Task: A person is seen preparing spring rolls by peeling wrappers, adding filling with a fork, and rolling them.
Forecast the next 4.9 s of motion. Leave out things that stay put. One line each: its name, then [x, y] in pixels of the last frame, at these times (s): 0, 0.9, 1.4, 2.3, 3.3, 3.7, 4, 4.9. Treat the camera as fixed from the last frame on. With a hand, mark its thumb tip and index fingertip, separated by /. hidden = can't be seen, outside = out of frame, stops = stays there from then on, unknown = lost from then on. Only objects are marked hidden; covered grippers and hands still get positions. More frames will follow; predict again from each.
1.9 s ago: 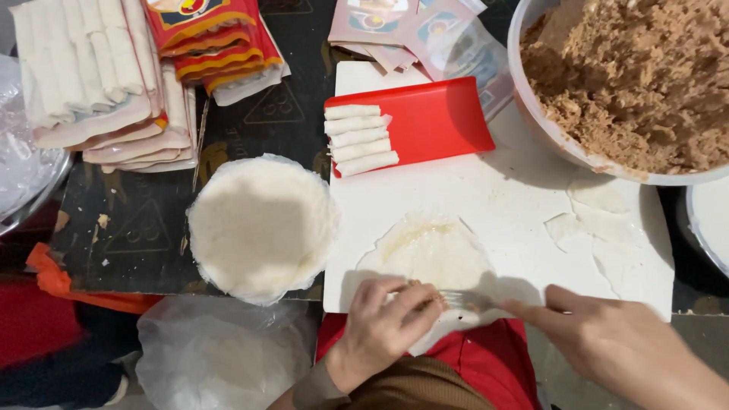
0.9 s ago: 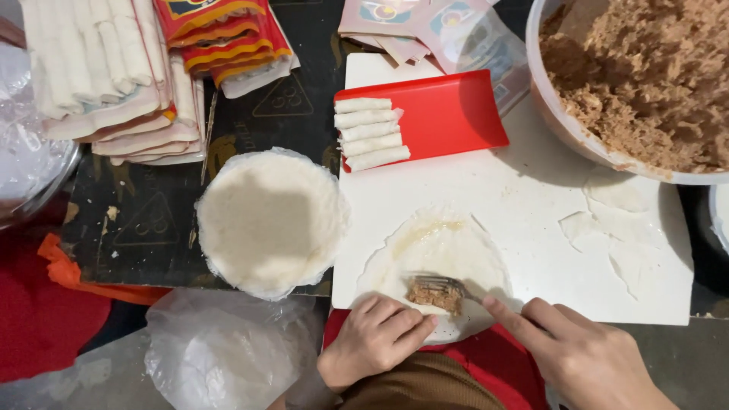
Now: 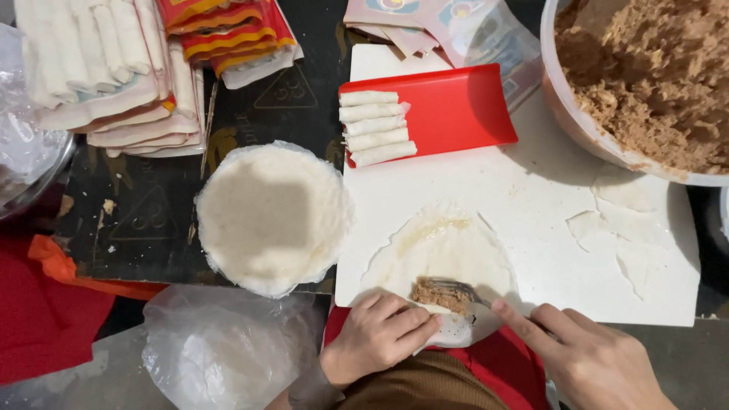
metal fork: [478, 298] [646, 164] stops
spring roll wrapper: [440, 273] [442, 249] [439, 255] [447, 245] [449, 235] [452, 221] [450, 213] [426, 98]
left hand: [433, 315]/[430, 321] [448, 283]/[442, 258] [394, 291]/[377, 268] [438, 291]/[445, 269] [421, 235]/[430, 232] [417, 217]/[432, 203] [421, 218]/[437, 202] [413, 169]/[368, 87]
right hand: [553, 339]/[500, 295] [455, 288]/[457, 253] [445, 301]/[416, 272] [471, 308]/[459, 278] [476, 269]/[463, 237] [484, 241]/[470, 211] [488, 227]/[467, 210] [450, 117]/[447, 101]

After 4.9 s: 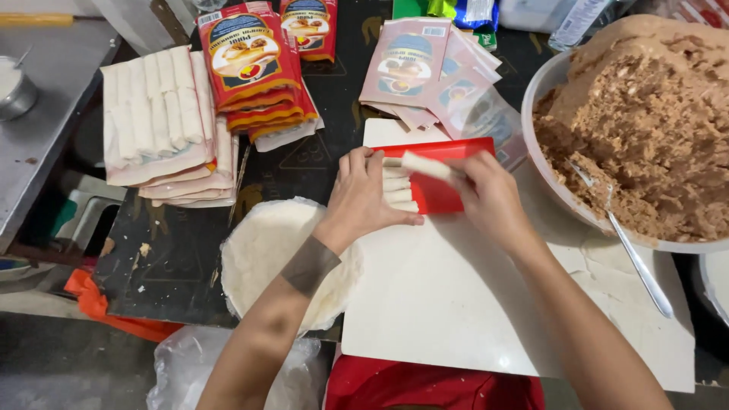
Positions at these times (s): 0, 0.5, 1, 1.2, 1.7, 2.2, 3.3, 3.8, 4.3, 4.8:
stack of round wrappers: [285, 262] [285, 262] [285, 262] [285, 262] [389, 326] [444, 301] [379, 323] [305, 266] stops
spring roll wrapper: [431, 167] [382, 155] [378, 160] stops
spring roll wrapper: hidden hidden hidden hidden hidden hidden [471, 313] [497, 288] [444, 261] [448, 262]
left hand: [418, 228]/[380, 156] [423, 228]/[379, 163] [337, 151]/[337, 136] [336, 182]/[315, 141] [309, 377]/[346, 317] [416, 356]/[409, 300] [348, 299]/[353, 288] [393, 294]/[390, 266] [394, 272]/[413, 255] [430, 317]/[435, 308]
right hand: [451, 184]/[448, 170] [404, 156]/[392, 149] [387, 211]/[406, 164] [369, 247]/[368, 225] [459, 340]/[440, 326] [432, 377]/[429, 372] [512, 277]/[521, 288] [490, 263]/[487, 256] [417, 302]/[427, 274] [432, 295]/[432, 287]

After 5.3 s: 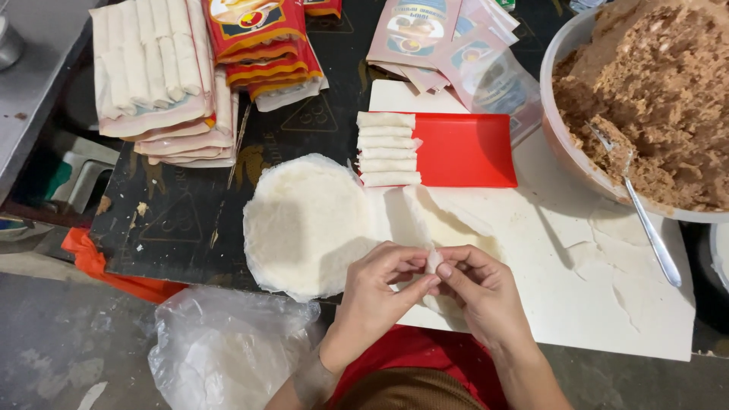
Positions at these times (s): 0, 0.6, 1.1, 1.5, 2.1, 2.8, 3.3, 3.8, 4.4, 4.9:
spring roll wrapper: [449, 233] [447, 238] [441, 245] [443, 270] [441, 279] [447, 288] [430, 294] [492, 273] [507, 282] [472, 287]
left hand: [437, 279]/[431, 256] [430, 274]/[426, 258] [412, 282]/[417, 265] [414, 290]/[400, 244] [395, 286]/[394, 273] [430, 282]/[424, 258] [375, 248]/[386, 246] [282, 212]/[264, 213] [425, 286]/[460, 287] [433, 297]/[450, 306]
right hand: [442, 268]/[434, 258] [437, 277]/[439, 262] [445, 270]/[448, 260] [449, 294]/[441, 285] [473, 279]/[469, 268] [451, 290]/[457, 271] [470, 273]/[476, 267] [525, 260]/[548, 281] [598, 339]/[550, 312] [725, 332]/outside

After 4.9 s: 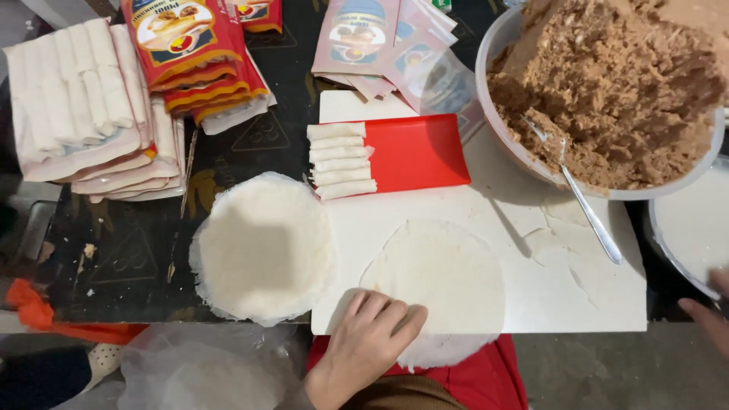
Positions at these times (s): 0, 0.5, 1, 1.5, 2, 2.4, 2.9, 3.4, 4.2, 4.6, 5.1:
metal fork: [573, 187] [573, 187] [573, 187] [573, 187] [575, 185] [592, 170] [607, 173] [585, 206] [477, 323] [478, 322] [454, 290]
spring roll wrapper: [433, 292] [417, 298] [413, 299] [412, 299] [418, 298] [417, 294] [421, 301] [417, 299] stops
left hand: [396, 307]/[414, 314] [389, 324]/[406, 333] [418, 332]/[417, 343] [422, 316]/[420, 328] [427, 322]/[426, 334] [421, 317]/[427, 331] [424, 325]/[426, 334] [419, 326]/[423, 332] [398, 314]/[391, 335] [397, 328]/[407, 342] [414, 334]/[419, 340]
right hand: [681, 298]/[707, 267] [654, 321]/[679, 280] [437, 278]/[416, 224] [408, 267]/[386, 223] [558, 226]/[576, 199] [625, 205]/[612, 168] [630, 201]/[620, 176] [627, 229]/[600, 210] [545, 357]/[495, 315] [543, 348]/[495, 311] [541, 337]/[477, 294]

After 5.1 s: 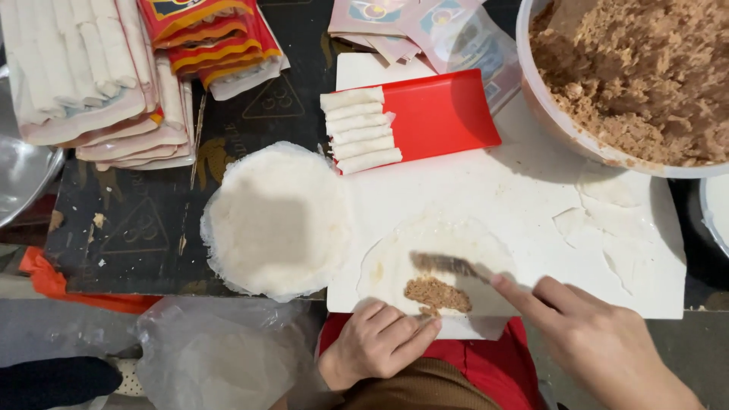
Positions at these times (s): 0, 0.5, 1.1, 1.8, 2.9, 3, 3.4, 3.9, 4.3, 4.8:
metal fork: [475, 271] [536, 221] [660, 172] stops
spring roll wrapper: [436, 273] [441, 275] [442, 248] [442, 253] [444, 248] [444, 243] [446, 243] [446, 227] [449, 206] [429, 180]
left hand: [433, 315]/[439, 321] [441, 322]/[440, 335] [446, 287]/[441, 254] [400, 291]/[383, 288] [445, 288]/[446, 279] [447, 273]/[444, 267] [427, 268]/[425, 258] [413, 224]/[422, 214] [421, 213]/[432, 195] [406, 200]/[410, 173]
right hand: [567, 323]/[501, 276] [603, 271]/[572, 232] [448, 290]/[454, 250] [443, 295]/[417, 276] [460, 291]/[454, 279] [465, 282]/[451, 261] [462, 283]/[461, 258] [477, 244]/[460, 216] [479, 221]/[464, 203] [464, 189]/[460, 182]

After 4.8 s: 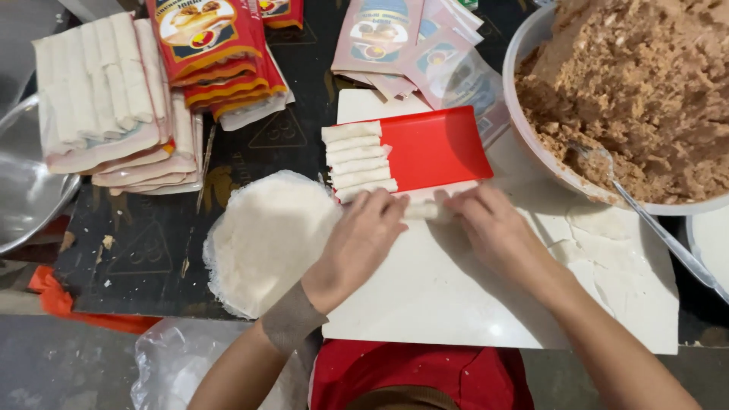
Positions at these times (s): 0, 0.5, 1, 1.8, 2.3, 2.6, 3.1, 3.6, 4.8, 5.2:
metal fork: [638, 211] [638, 211] [638, 211] [638, 211] [638, 211] [638, 211] [638, 211] [638, 211] [638, 211] [645, 181]
stack of round wrappers: [276, 244] [276, 244] [325, 303] [291, 263] stops
spring roll wrapper: [423, 210] [416, 182] [418, 172] stops
spring roll wrapper: hidden hidden hidden [423, 313] [450, 293] [451, 288] [435, 269] [436, 295] [435, 316] [441, 305]
left hand: [401, 228]/[405, 202] [422, 278]/[411, 254] [281, 376]/[316, 302] [411, 339]/[410, 259] [390, 318]/[410, 296] [429, 327]/[442, 327] [465, 311]/[479, 301] [439, 340]/[449, 344] [439, 346]/[438, 349] [425, 326]/[439, 339]
right hand: [458, 218]/[453, 211] [439, 201]/[411, 176] [365, 348]/[395, 353] [442, 350]/[421, 321] [503, 387]/[492, 351] [703, 308]/outside [655, 286]/[693, 277] [484, 338]/[475, 297] [415, 311]/[403, 252] [686, 255]/[665, 196]

